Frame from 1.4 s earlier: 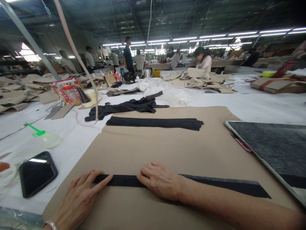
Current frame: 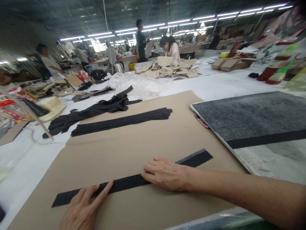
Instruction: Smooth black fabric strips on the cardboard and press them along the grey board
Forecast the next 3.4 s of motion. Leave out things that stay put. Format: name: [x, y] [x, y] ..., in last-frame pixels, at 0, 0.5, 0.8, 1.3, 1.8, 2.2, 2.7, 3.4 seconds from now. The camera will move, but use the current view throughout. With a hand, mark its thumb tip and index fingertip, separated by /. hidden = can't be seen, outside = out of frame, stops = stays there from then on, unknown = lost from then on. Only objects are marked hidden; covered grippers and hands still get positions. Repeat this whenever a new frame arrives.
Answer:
black fabric strip: [136, 181] [144, 180] [146, 180] [161, 177] [168, 176] [170, 178] [178, 176] [183, 176]
left hand: [87, 203]/[110, 182] [104, 194]/[117, 177] [150, 184]/[158, 171] [145, 188]/[161, 173] [146, 186]/[167, 171] [175, 181]/[183, 171] [172, 182]/[187, 171] [173, 181]/[192, 171]
right hand: [150, 178]/[150, 180] [166, 175]/[167, 177] [165, 177]/[165, 176] [181, 176]/[179, 175] [194, 175]/[190, 174] [193, 175]/[189, 172] [206, 176]/[203, 175] [225, 177]/[218, 174]

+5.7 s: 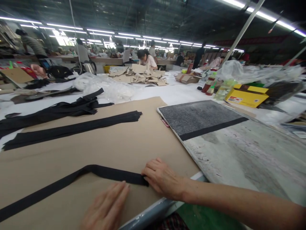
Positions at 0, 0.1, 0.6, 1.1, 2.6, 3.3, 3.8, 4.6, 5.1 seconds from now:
black fabric strip: [81, 172] [83, 172] [86, 171] [80, 175] [94, 173] [97, 173] [98, 173] [62, 191] [96, 179]
left hand: [123, 204]/[134, 187] [132, 199]/[141, 184] [131, 198]/[143, 184] [124, 200]/[132, 185] [114, 186]/[127, 174] [124, 188]/[136, 173] [129, 190]/[140, 173] [131, 188]/[134, 172] [140, 186]/[135, 166]
right hand: [145, 179]/[143, 178] [146, 179]/[145, 179] [149, 169]/[149, 173] [136, 183]/[137, 178] [143, 176]/[144, 178] [151, 180]/[151, 178] [159, 177]/[154, 174] [146, 186]/[134, 175] [160, 167]/[152, 164]

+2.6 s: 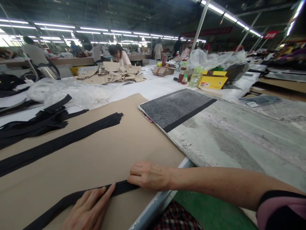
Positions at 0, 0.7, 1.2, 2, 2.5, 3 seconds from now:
black fabric strip: [72, 199] [75, 199] [75, 199] outside [76, 205] [79, 205]
left hand: [103, 203]/[115, 185] [114, 201]/[124, 181] [121, 201]/[128, 180] [122, 198]/[123, 180] [131, 193]/[122, 173] [125, 190]/[117, 172]
right hand: [133, 182]/[135, 183] [142, 182]/[142, 180] [149, 177]/[144, 175] [137, 191]/[122, 184] [147, 167]/[139, 166] [131, 185]/[117, 172]

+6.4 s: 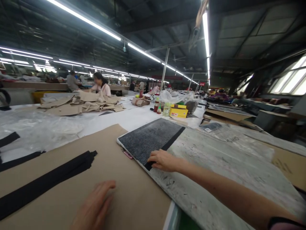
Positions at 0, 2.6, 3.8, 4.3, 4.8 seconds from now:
black fabric strip: [170, 142] outside outside outside outside

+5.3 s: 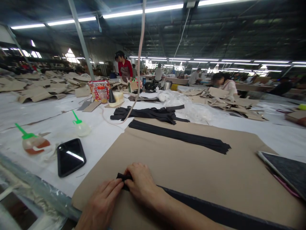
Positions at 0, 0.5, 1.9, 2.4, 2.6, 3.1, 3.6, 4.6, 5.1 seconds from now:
black fabric strip: [196, 204] [199, 205] [197, 205] [210, 208] [212, 207] [212, 207] [211, 205] [213, 207] [198, 209]
left hand: [113, 195]/[124, 184] [114, 195]/[122, 182] [114, 192]/[120, 180] [113, 194]/[122, 183] [114, 192]/[122, 180] [115, 188]/[129, 178] [112, 190]/[133, 180] [112, 191]/[135, 181] [112, 193]/[130, 182]
right hand: [128, 181]/[125, 177] [129, 179]/[124, 178] [128, 185]/[120, 180] [136, 182]/[133, 184] [138, 186]/[138, 187] [140, 188]/[139, 187] [149, 192]/[146, 190] [182, 203]/[178, 203] [210, 213]/[205, 214]

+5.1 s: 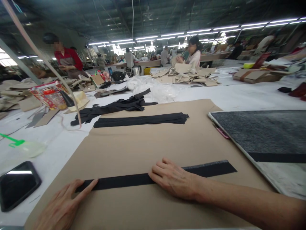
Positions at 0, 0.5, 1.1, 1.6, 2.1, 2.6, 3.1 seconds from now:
black fabric strip: [155, 178] [153, 179] [164, 177] [170, 177] [181, 176] [190, 174] [196, 175]
left hand: [74, 199]/[94, 181] [134, 184]/[144, 170] [144, 185]/[159, 173] [142, 183]/[167, 173] [168, 177]/[179, 171] [182, 180]/[198, 172] [184, 179]/[202, 172]
right hand: [158, 178]/[156, 180] [161, 179]/[161, 180] [179, 178]/[181, 179] [193, 177]/[192, 177] [205, 177]/[204, 177] [216, 178]/[212, 176] [230, 178]/[225, 176]

